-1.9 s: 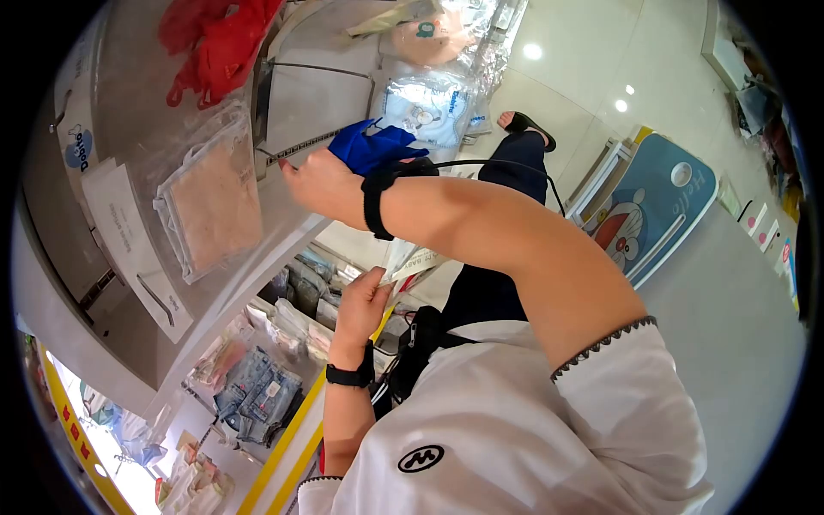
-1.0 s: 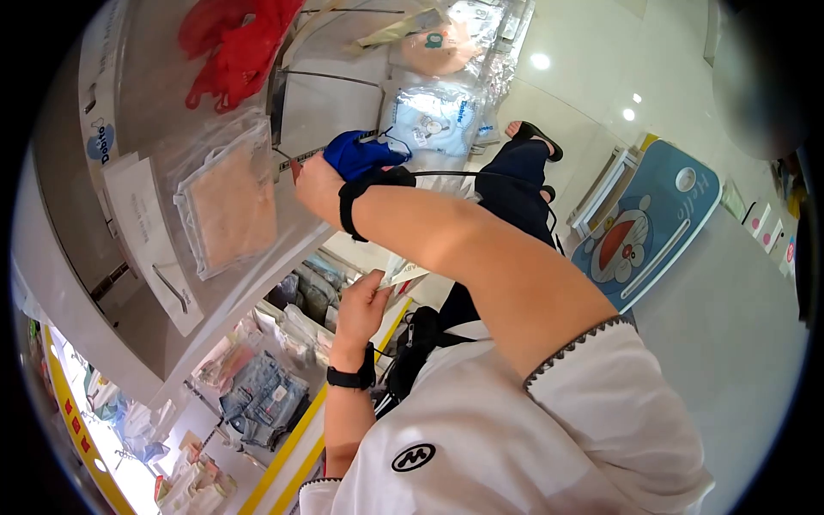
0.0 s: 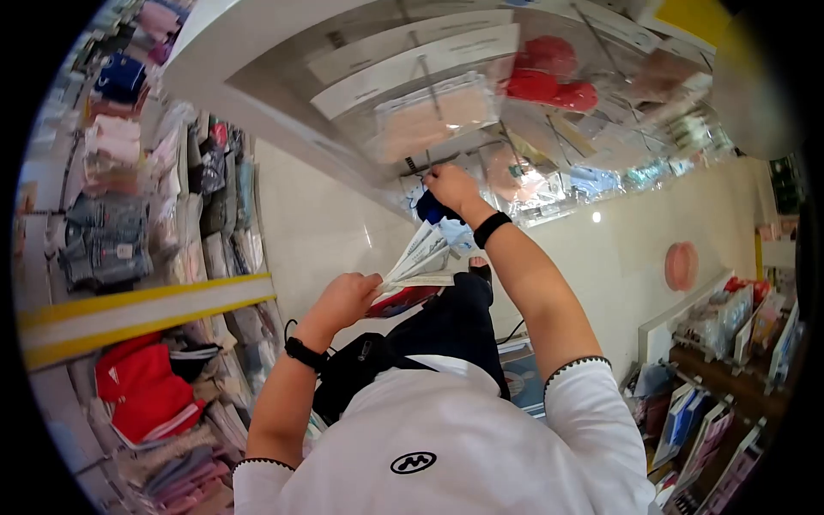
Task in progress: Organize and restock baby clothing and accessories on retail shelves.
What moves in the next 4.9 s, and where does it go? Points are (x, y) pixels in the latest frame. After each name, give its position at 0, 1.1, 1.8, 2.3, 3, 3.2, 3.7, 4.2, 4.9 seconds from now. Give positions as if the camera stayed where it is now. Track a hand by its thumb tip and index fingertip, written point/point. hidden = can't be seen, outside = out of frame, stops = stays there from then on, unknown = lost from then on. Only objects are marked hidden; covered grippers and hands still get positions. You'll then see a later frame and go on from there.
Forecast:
blue cloth: (434, 209) (433, 223) (411, 217) (461, 208) (477, 209) (469, 213) (487, 215) (534, 290) (547, 333)
red garment packets picturing a woman: (406, 296) (381, 304) (406, 310) (407, 313) (427, 288) (429, 287) (441, 294) (445, 267) (356, 330)
cream bunny-print garment packets: (418, 254) (394, 264) (421, 278) hidden hidden hidden hidden (471, 220) (413, 36)
metal display hook: (429, 158) (424, 157) hidden hidden (444, 136) (435, 142) (433, 157) stops
left hand: (377, 293)/(374, 289) (365, 306)/(361, 302) (382, 313)/(375, 310) (389, 304)/(385, 298) (416, 282)/(416, 274) (421, 281)/(421, 274) (421, 287)/(421, 280) (413, 258)/(406, 252) (167, 407)/(114, 195)
right hand: (425, 177)/(432, 178) (424, 180)/(429, 175) (411, 181)/(415, 184) (412, 163)/(408, 167) (438, 180)/(437, 182) (432, 186)/(429, 187) (446, 187)/(450, 191) (529, 266)/(527, 232) (588, 217)/(569, 164)

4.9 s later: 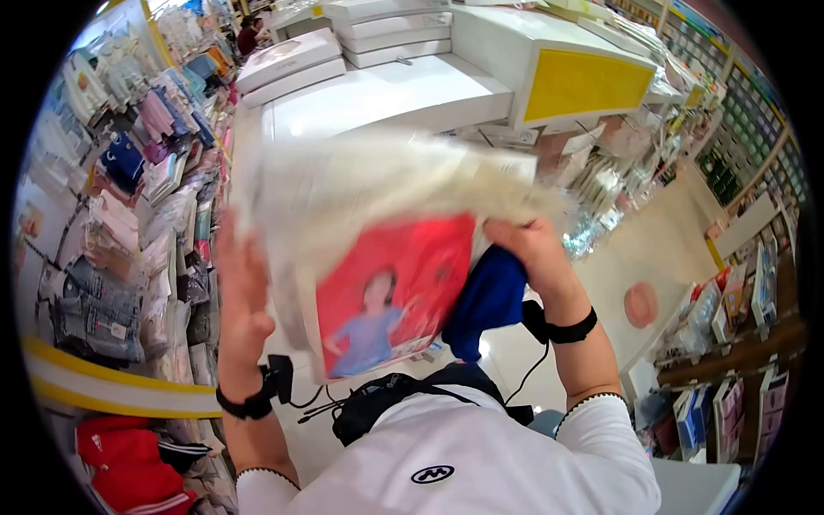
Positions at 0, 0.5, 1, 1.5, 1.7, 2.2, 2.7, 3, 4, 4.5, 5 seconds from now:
blue cloth: (487, 299) (533, 252) (536, 287) (537, 288) (534, 289) (531, 296) (505, 331) (473, 338) (521, 313) (509, 284) (510, 305)
red garment packets picturing a woman: (393, 283) (303, 111) (308, 90) (355, 67) (351, 55) (178, 73) (430, 341) (413, 332) (454, 299) (490, 245) (487, 309)
white cow-print garment packet: hidden hidden (329, 136) (306, 112) stops
cream bunny-print garment packets: (412, 174) (419, 132) (345, 160) (328, 158) stops
left hand: (288, 315)/(251, 218) (226, 177)/(238, 167) (250, 127)/(222, 123) (361, 125)/(346, 91) (352, 107)/(336, 80) (202, 139)/(171, 134) (444, 417)/(453, 396) (411, 417)/(411, 383) (425, 278)/(434, 271) (468, 277)/(485, 271) (464, 283)/(482, 280)
right hand: (483, 231)/(471, 215) (541, 177)/(520, 153) (535, 235)/(522, 232) (534, 247)/(525, 248) (530, 251)/(521, 252) (526, 255)/(517, 262) (468, 306)/(455, 327) (445, 313)/(440, 318) (514, 283)/(504, 284) (477, 295)/(478, 261) (503, 277)/(490, 272)

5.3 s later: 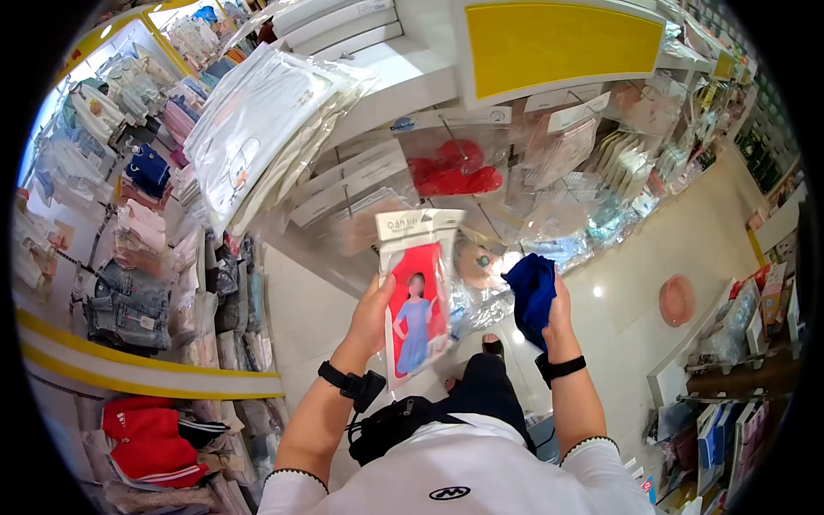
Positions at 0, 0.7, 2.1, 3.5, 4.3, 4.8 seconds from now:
blue cloth: (530, 296) (487, 307) (485, 322) (444, 302) (438, 285) (423, 265)
red garment packets picturing a woman: (417, 296) (449, 334) (337, 321) (407, 307) (398, 284) hidden
left hand: (391, 276)/(405, 264) (428, 315)/(438, 303) (307, 309)/(315, 305) (371, 296)/(378, 292) (365, 276)/(371, 277) (365, 275)/(360, 275)
right hand: (552, 265)/(532, 261) (491, 279)/(483, 281) (480, 304)/(476, 301) (436, 281)/(445, 285) (430, 263)/(436, 269) (424, 237)/(427, 242)

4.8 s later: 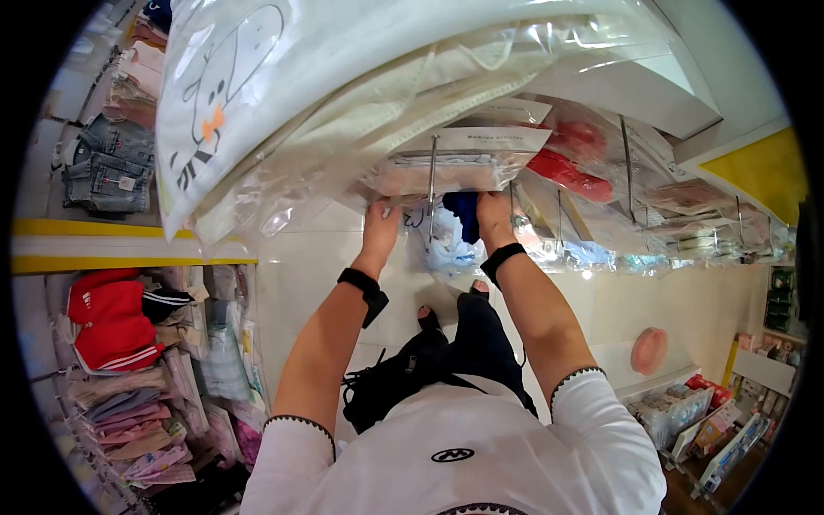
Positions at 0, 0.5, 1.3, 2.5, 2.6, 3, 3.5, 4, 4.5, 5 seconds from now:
blue cloth: (462, 214) (471, 207) (486, 309) (369, 310) (355, 297) (409, 305) (455, 350) (456, 364) (433, 404) (498, 382)
white cow-print garment packet: (296, 64) (296, 64) outside outside outside (420, 41) (427, 131) (225, 275) (333, 258) (420, 220)
cream bunny-print garment packets: (373, 122) (373, 122) (373, 122) (364, 65) (358, 64) outside (204, 42) (97, 293) (265, 314) (417, 262)
left hand: (394, 206)/(388, 199) (343, 271)/(362, 257) (78, 209)/(115, 212) unknown
right hand: (479, 185)/(478, 189) (478, 169)/(488, 163) (506, 267)/(496, 267) (362, 207)/(345, 188) (352, 188)/(335, 168) (467, 203)/(422, 171) (487, 279)/(476, 237) (480, 314)/(444, 317) (412, 440)/(404, 398) (462, 410)/(470, 381)

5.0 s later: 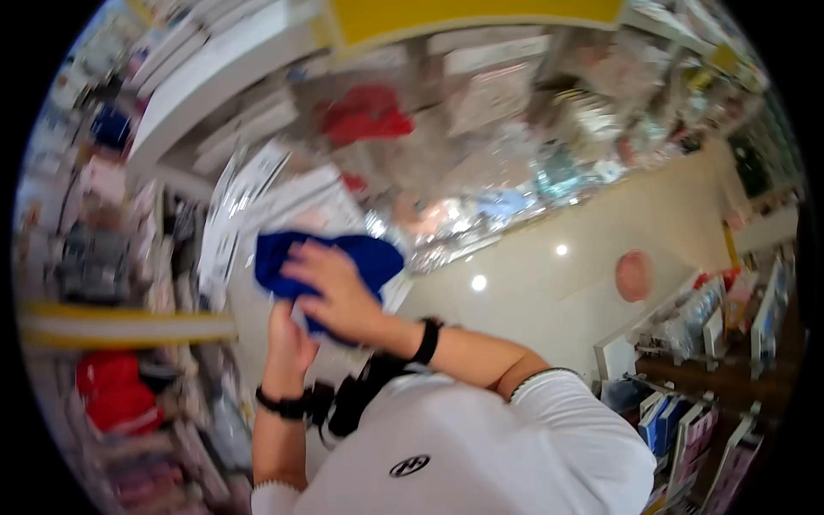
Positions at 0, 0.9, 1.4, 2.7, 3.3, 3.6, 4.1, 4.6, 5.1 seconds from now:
blue cloth: (322, 270) (325, 244) (340, 315) (310, 210) (314, 198) (347, 235) (314, 294) (314, 295) (295, 300)
white cow-print garment packet: (315, 225) (326, 328) (305, 361) (242, 333) (242, 324) (239, 307) (259, 317) (254, 318) (243, 321)
cream bunny-print garment packets: (245, 206) (245, 231) (208, 299) (169, 283) (176, 257) (178, 249) (216, 241) (213, 246) (192, 261)
left hand: (287, 283)/(307, 266) (277, 319)/(304, 306) (254, 358)/(276, 343) (193, 344)/(213, 332) (193, 328)/(211, 320) (201, 316)/(217, 311) (226, 316)/(242, 311) (218, 304)/(239, 301) (209, 313)/(229, 306)
right hand: (303, 304)/(290, 268) (310, 269)/(309, 240) (323, 305)/(328, 299) (291, 199)/(307, 154) (301, 179)/(328, 142) (339, 215)/(333, 215) (291, 278)/(296, 253) (293, 278)/(298, 268) (275, 276)/(277, 274)

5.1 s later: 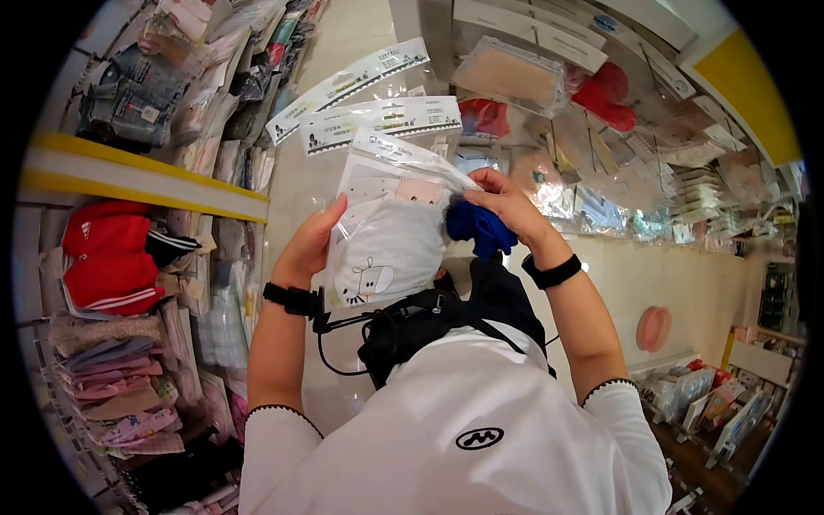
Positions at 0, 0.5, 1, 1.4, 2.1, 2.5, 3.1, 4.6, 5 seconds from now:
blue cloth: (479, 228) (462, 220) (457, 217) (454, 216) (535, 217) (513, 157) (511, 142) (502, 224) (521, 266)
white cow-print garment packet: (390, 225) (391, 233) (394, 238) (399, 230) (492, 199) (484, 127) (480, 120) (485, 127) (485, 127)
cream bunny-print garment packets: (367, 116) (380, 123) (405, 132) (400, 130) (318, 158) (348, 185) (341, 204) (349, 213) (449, 271)
left hand: (345, 196)/(369, 198) (347, 196)/(371, 191) (357, 188)/(381, 190) (366, 179)/(389, 178) (289, 187)/(300, 176) (299, 217)/(309, 208) (309, 233)/(320, 229) (330, 242)/(338, 232) (498, 299)/(496, 280)
right hand: (468, 190)/(463, 188) (452, 183)/(451, 183) (450, 185)/(447, 179) (450, 183)/(447, 177) (534, 189)/(534, 186) (520, 134)/(521, 129) (518, 113)/(522, 111) (508, 184)/(499, 187) (517, 287)/(512, 249)

